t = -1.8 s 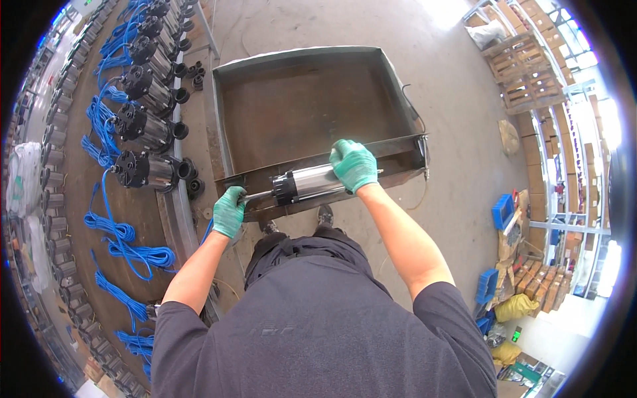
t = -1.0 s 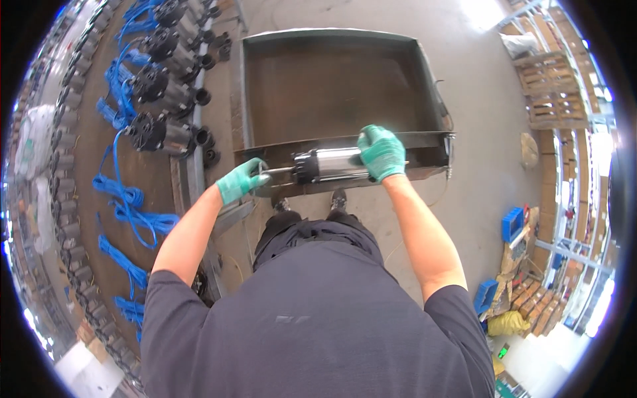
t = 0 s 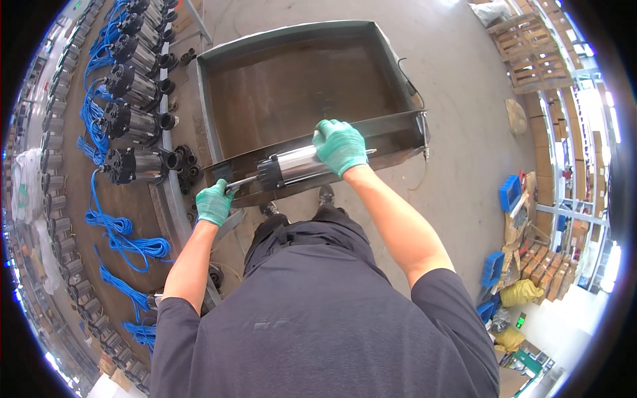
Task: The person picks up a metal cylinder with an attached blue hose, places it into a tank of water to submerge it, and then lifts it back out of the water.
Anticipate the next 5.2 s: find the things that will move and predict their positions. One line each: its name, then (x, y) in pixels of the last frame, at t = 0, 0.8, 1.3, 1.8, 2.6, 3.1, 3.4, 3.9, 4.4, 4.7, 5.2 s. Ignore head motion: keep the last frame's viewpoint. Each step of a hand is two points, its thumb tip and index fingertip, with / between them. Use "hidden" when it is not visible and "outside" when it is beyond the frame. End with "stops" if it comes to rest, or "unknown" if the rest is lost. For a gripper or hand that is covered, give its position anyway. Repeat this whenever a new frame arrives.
steel cylindrical pump with blue cable: (301, 164) (305, 164) (305, 164) (309, 166) (306, 167) (310, 163) (310, 163) (310, 163) (301, 165) (316, 129) (304, 103)
metal air nozzle with thin hose: (425, 135) (400, 130) (231, 211) (224, 221) (225, 221) (270, 177) (402, 143) (430, 133) (427, 128) stops
metal T-handle tube with valve tip: (240, 183) (241, 184) (240, 184) (246, 186) (248, 187) (243, 185) (238, 184) (238, 184) (238, 184) (236, 135) (257, 117)
left hand: (236, 188)/(225, 189) (239, 193)/(225, 176) (204, 177)/(216, 183) (214, 180)/(221, 189) (219, 179)/(227, 188) (236, 138)/(248, 140) (301, 155)/(293, 138) (209, 217)/(193, 212) (190, 219)/(187, 207) (196, 183)/(197, 177) (240, 138)/(242, 131)
right hand: (318, 131)/(324, 131) (389, 145)/(385, 142) (273, 204)/(265, 185) (322, 141)/(324, 137) (321, 144)/(321, 134) (305, 190)/(299, 170) (399, 161)/(399, 159) (427, 144)/(433, 142) (336, 149)/(334, 141) (378, 110)/(371, 111) (332, 88)/(333, 83)

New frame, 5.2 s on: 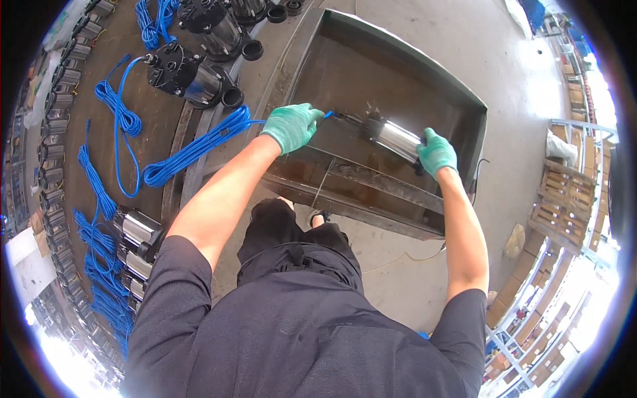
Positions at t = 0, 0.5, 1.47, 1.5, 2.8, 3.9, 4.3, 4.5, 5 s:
steel cylindrical pump with blue cable: (397, 140) (371, 125) (376, 125) (377, 126) (374, 127) (374, 128) (375, 128) (376, 128) (385, 132)
metal T-handle tube with valve tip: (348, 118) (321, 107) (316, 106) (316, 106) (316, 106) (316, 106) (316, 106) (316, 106) hidden
left hand: (315, 122)/(320, 116) (315, 121)/(307, 124) (308, 115)/(297, 118) (307, 115)/(296, 117) (300, 114)/(292, 114) (300, 114)/(291, 114) (301, 114)/(295, 111) (302, 112)/(297, 104) (361, 125)/(360, 119)
right hand: (424, 143)/(426, 137) (394, 129)/(400, 118) (449, 171)/(448, 176) stops

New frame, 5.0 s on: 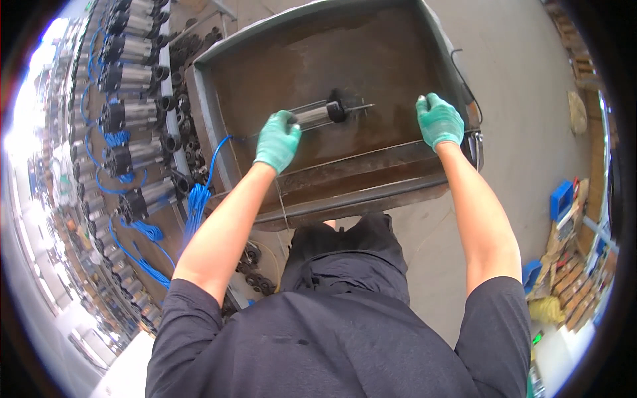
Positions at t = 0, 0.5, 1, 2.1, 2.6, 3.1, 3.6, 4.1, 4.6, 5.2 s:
steel cylindrical pump with blue cable: (312, 116) (336, 109) (323, 116) (321, 118) (318, 120) (277, 169) (287, 219) (307, 211) (312, 211) (312, 211)
metal T-handle tube with valve tip: hidden hidden hidden hidden hidden (212, 158) (223, 211) (239, 221) (253, 209) (259, 215)
metal T-handle tube: (359, 107) (356, 107) (348, 116) (348, 121) (343, 120) (336, 134) (383, 171) (395, 169) (395, 168) (413, 161)
left hand: (294, 125)/(291, 119) (329, 102)/(328, 102) (306, 113)/(311, 113) (304, 116)/(304, 116) (304, 117)/(297, 115) (280, 151)/(268, 152) (352, 207)/(343, 204) (368, 204)/(360, 200) (253, 213)/(244, 199) (253, 209)/(252, 203)
right hand: (423, 96)/(429, 104) (421, 96)/(423, 103) (419, 97)/(422, 103) (420, 96)/(422, 102) (418, 94)/(422, 100) (356, 136)/(361, 134) (384, 173)/(381, 181) (392, 168)/(390, 177) (393, 167)/(390, 175) (401, 175)/(397, 170)

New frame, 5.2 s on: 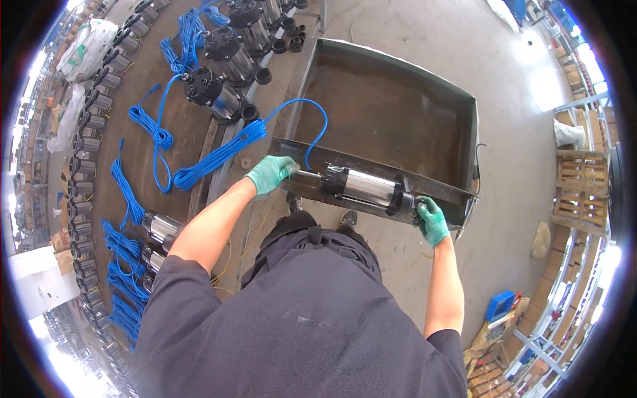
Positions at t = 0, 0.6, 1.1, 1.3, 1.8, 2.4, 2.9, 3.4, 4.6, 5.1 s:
steel cylindrical pump with blue cable: (368, 188) (368, 188) (368, 188) (368, 188) (368, 188) (368, 188) (368, 188) (368, 188) (383, 190) (393, 186)
metal T-handle tube with valve tip: (307, 174) (306, 173) (306, 172) (306, 172) (306, 174) (303, 172) (290, 161) (285, 153) stops
metal T-handle tube: (418, 204) (420, 207) (420, 209) (419, 207) (420, 207) (420, 207) (421, 207) (437, 211) hidden hidden
left hand: (299, 168)/(294, 166) (293, 170)/(296, 163) (298, 175)/(297, 160) (297, 160)/(299, 166) (297, 162)/(297, 163) (290, 157)/(288, 172) (275, 149)/(276, 160) (269, 147)/(271, 157) (335, 139)/(354, 148) (352, 145)/(365, 148)
right hand: (418, 202)/(415, 199) (421, 194)/(420, 209) (412, 212)/(420, 210) (415, 200)/(419, 213) (424, 203)/(422, 198) (415, 216)/(410, 208) (414, 207)/(411, 203) (443, 217)/(444, 211) (405, 201)/(408, 193) (406, 200)/(406, 196)

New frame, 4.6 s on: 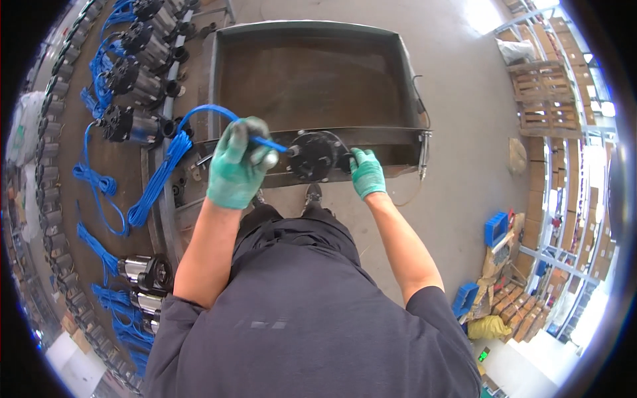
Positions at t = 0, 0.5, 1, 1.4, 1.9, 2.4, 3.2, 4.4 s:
steel cylindrical pump with blue cable: (317, 156) (337, 148) (341, 149) (347, 148) (304, 151) (271, 165) (119, 246) (134, 234)
left hand: (234, 126)/(258, 126) (259, 124)/(278, 121) (175, 179)/(185, 181) (165, 167)/(179, 170) (162, 174)/(171, 176) (163, 256)/(169, 241) (83, 318)/(83, 313) (109, 113)/(130, 127)
right hand: (353, 159)/(354, 150) (354, 157)/(353, 153) (355, 158)/(355, 153) (357, 160)/(355, 151) (351, 154)/(346, 138) (341, 156)/(319, 138) (143, 234)/(151, 234) (308, 176)/(304, 176)

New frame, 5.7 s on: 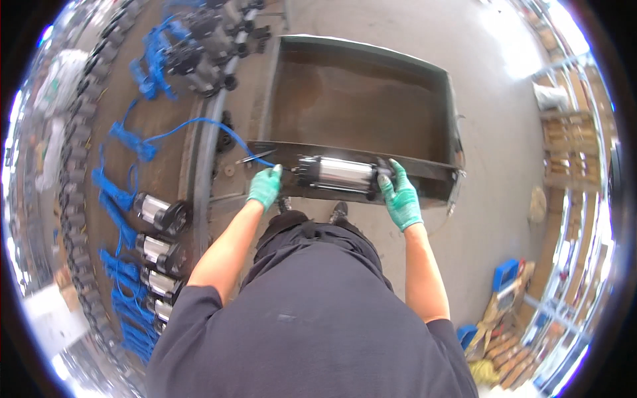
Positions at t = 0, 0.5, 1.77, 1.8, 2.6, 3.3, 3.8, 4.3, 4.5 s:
steel cylindrical pump with blue cable: (343, 175) (329, 172) stops
metal T-handle tube: hidden (443, 199) (384, 183) (383, 182) (386, 184) (375, 183) (378, 183) stops
left hand: (280, 165)/(277, 173) (309, 181)/(288, 166) stops
right hand: (383, 178)/(393, 164) (443, 196)/(448, 195) (392, 180)/(387, 180) (392, 177)/(389, 177) (396, 171)/(387, 179) (385, 174)/(384, 179) (388, 172)/(385, 184) (386, 182)/(381, 179) (388, 173)/(383, 175)

